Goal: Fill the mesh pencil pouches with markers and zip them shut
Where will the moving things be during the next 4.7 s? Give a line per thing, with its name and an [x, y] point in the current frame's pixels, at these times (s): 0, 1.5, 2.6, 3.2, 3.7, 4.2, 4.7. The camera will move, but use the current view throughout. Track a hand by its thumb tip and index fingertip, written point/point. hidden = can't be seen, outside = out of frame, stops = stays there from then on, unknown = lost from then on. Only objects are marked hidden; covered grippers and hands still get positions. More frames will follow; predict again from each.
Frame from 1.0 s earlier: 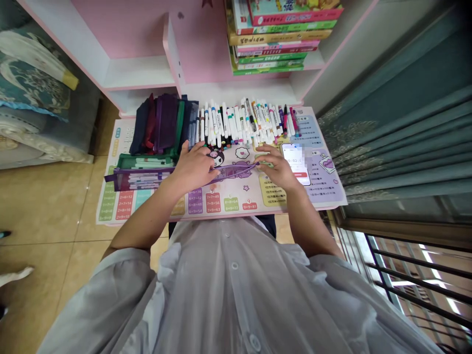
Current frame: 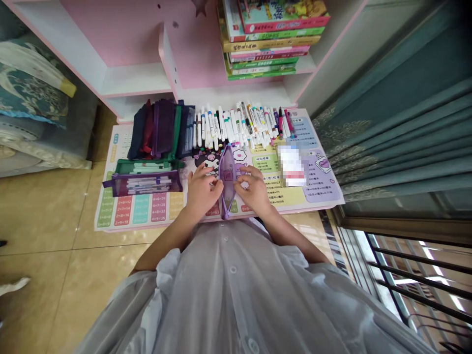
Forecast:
white marker with yellow band: hidden hidden hidden [253, 122] [227, 169] [221, 174] [221, 173]
right hand: [235, 182]/[236, 188] [251, 144]/[254, 148] [247, 118]/[257, 114] [251, 129]/[253, 129] [229, 189]/[230, 191] [224, 184]/[223, 176] [242, 146]/[242, 148]

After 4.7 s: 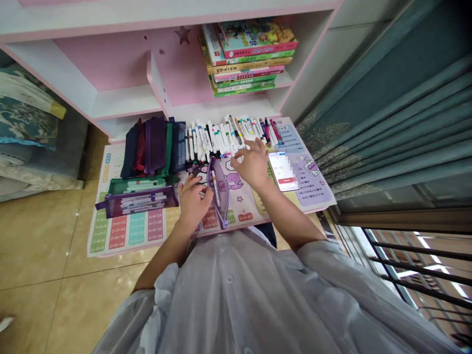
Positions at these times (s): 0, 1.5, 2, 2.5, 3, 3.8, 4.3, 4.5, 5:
white marker with black cap: hidden [229, 177] [220, 187] [216, 186] stops
white marker with dark band: hidden hidden hidden hidden hidden hidden hidden [230, 134] [230, 151]
right hand: [233, 158]/[234, 159] [235, 196]/[239, 202] [223, 197]/[223, 198] [220, 200]/[221, 199] [221, 181]/[223, 181] [227, 132]/[234, 134] [219, 128]/[229, 129] [220, 128]/[230, 130] [232, 157]/[234, 162]

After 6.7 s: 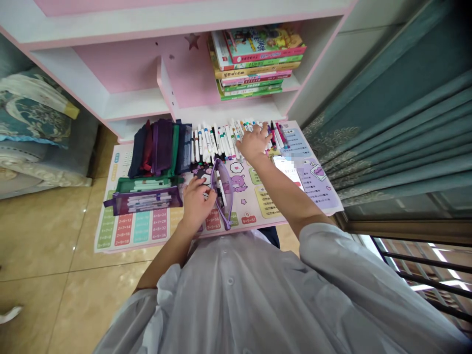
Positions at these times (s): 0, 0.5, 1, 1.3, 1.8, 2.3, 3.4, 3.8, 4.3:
white marker with blue band: hidden [240, 137] [236, 170] [225, 184] [220, 183] [219, 182] [220, 186] [220, 186] hidden
white marker with green band: hidden hidden hidden hidden hidden hidden [253, 137] [248, 155] [224, 187]
right hand: [239, 141]/[244, 137] [240, 143]/[241, 141] [240, 179]/[241, 185] [232, 199]/[234, 203] [223, 197]/[223, 196] [221, 195]/[224, 194] [251, 137]/[257, 137] [250, 162]/[250, 166] [231, 200]/[233, 204]

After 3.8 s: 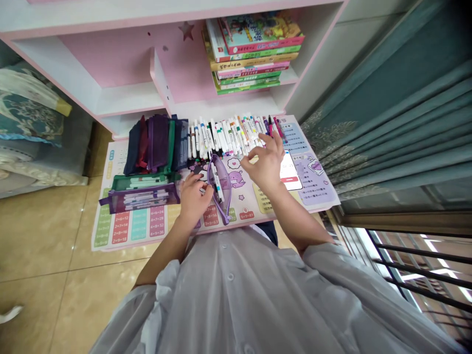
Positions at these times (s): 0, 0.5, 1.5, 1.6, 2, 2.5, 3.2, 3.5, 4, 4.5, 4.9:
white marker with green band: [245, 150] [222, 183] [217, 183] [217, 183] [217, 183] [217, 183] hidden hidden hidden hidden hidden
white marker with teal band: hidden hidden hidden hidden [223, 138] [224, 140] [222, 183] stops
right hand: [247, 157]/[248, 162] [229, 196]/[230, 200] [228, 167]/[228, 169] [229, 156]/[229, 157] [222, 151]/[227, 147] [228, 151]/[228, 152] [228, 195]/[232, 199] [224, 195]/[225, 195] [220, 198]/[224, 196] [231, 154]/[234, 153] [230, 153]/[233, 151]

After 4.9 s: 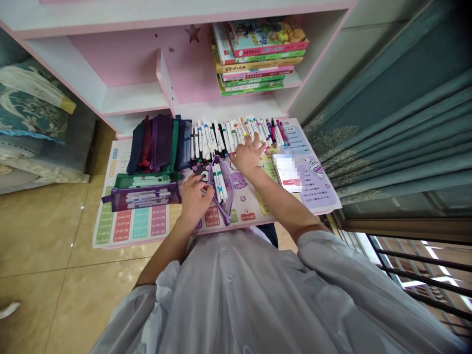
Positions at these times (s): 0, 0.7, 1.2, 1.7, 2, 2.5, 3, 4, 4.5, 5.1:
white marker with pale cap: [231, 141] [235, 159] [225, 186] [220, 182] [221, 183] [221, 183] [221, 183] hidden hidden hidden
white marker with grey band: hidden hidden hidden hidden hidden [234, 142] [238, 146] [221, 181] [220, 184] hidden
right hand: [233, 154]/[235, 153] [242, 169]/[241, 171] [236, 200]/[236, 202] [221, 201]/[222, 199] [224, 183]/[229, 186] [236, 152]/[240, 152] [242, 157]/[243, 161] [223, 197]/[227, 200] [243, 166]/[226, 155] [233, 178]/[232, 182]

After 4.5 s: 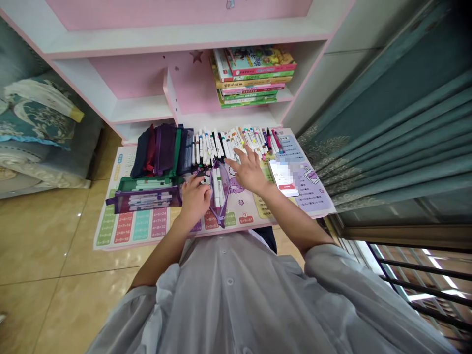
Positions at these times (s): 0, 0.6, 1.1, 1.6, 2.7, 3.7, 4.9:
left hand: [207, 190]/[211, 194] [209, 188]/[213, 193] [189, 198]/[197, 190] [197, 196]/[198, 193] [196, 193]/[196, 193] [197, 194]/[196, 193] [197, 196]/[195, 199]
right hand: [241, 170]/[225, 161] [232, 182]/[231, 186] [244, 181]/[246, 188] [244, 183]/[249, 187] [228, 183]/[229, 183] [203, 193]/[201, 198] [205, 189]/[205, 194]

